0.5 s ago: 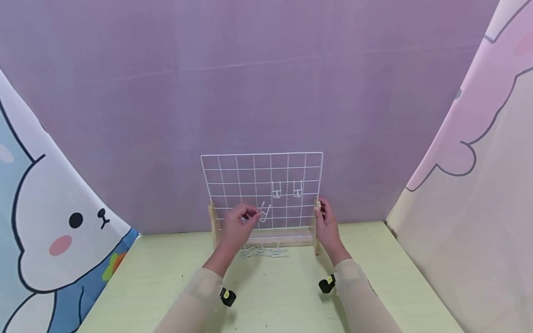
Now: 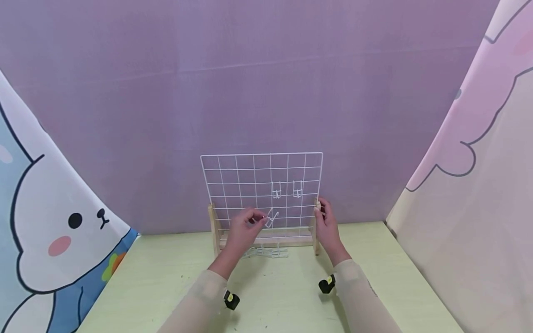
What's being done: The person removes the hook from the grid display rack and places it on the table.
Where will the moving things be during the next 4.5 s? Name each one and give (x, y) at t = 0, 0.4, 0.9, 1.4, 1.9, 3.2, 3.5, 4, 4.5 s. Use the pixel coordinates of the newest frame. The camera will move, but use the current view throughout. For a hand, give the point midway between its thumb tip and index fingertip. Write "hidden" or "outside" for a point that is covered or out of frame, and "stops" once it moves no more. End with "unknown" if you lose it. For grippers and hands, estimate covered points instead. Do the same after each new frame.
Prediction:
white wire hook: (271, 220) (276, 221) (284, 227) (289, 231) (292, 234) (299, 239) (299, 241) (299, 247) (299, 250)
left hand: (265, 220) (270, 223) (277, 227) (283, 228) (287, 230) (294, 238) (295, 240) (296, 242) (296, 244)

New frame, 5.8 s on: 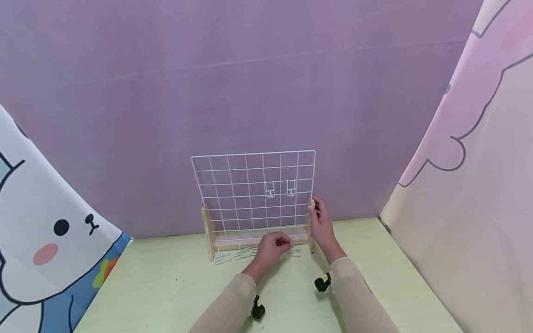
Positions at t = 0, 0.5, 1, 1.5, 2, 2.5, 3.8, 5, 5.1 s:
left hand: (291, 245) (290, 245) (289, 240) (281, 224) (272, 205) (271, 196) (272, 197) (266, 194) (264, 196)

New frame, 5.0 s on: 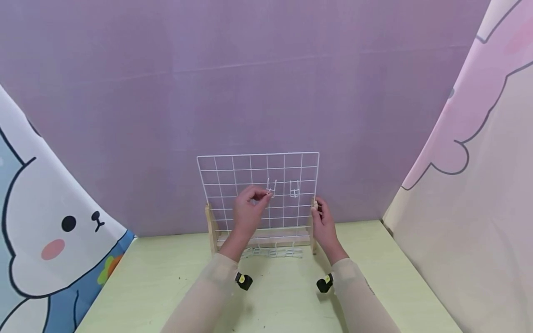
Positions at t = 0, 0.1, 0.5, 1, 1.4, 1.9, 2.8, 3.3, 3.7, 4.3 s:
white wire hook: (272, 189) (269, 191) (261, 199) (255, 207) (248, 212) (242, 222) (237, 238) (232, 249) (230, 255) (229, 260)
left hand: (270, 195) (267, 196) (258, 203) (251, 211) (244, 217) (238, 224) (230, 239) (226, 250) (222, 255) (222, 259)

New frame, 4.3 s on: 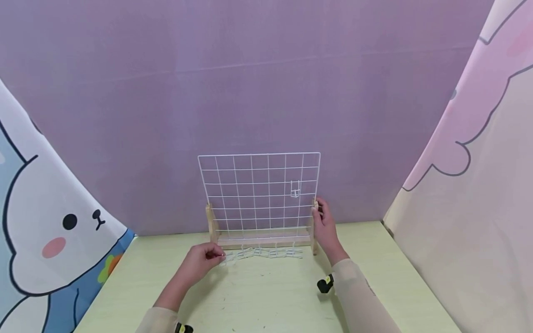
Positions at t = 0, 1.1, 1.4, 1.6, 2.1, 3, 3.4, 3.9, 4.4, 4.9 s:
left hand: (222, 259) (226, 266) (226, 265) (226, 265) (227, 265) (231, 253) (247, 235) (274, 215) (293, 201) (298, 199)

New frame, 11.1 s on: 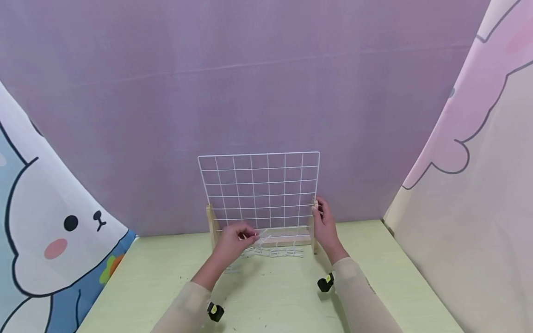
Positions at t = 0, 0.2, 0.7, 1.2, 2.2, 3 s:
white wire hook: (262, 240) (261, 243) (258, 250) (255, 254) (252, 261) (251, 262)
left hand: (256, 238) (256, 241) (253, 247) (250, 252) (248, 257) (248, 258)

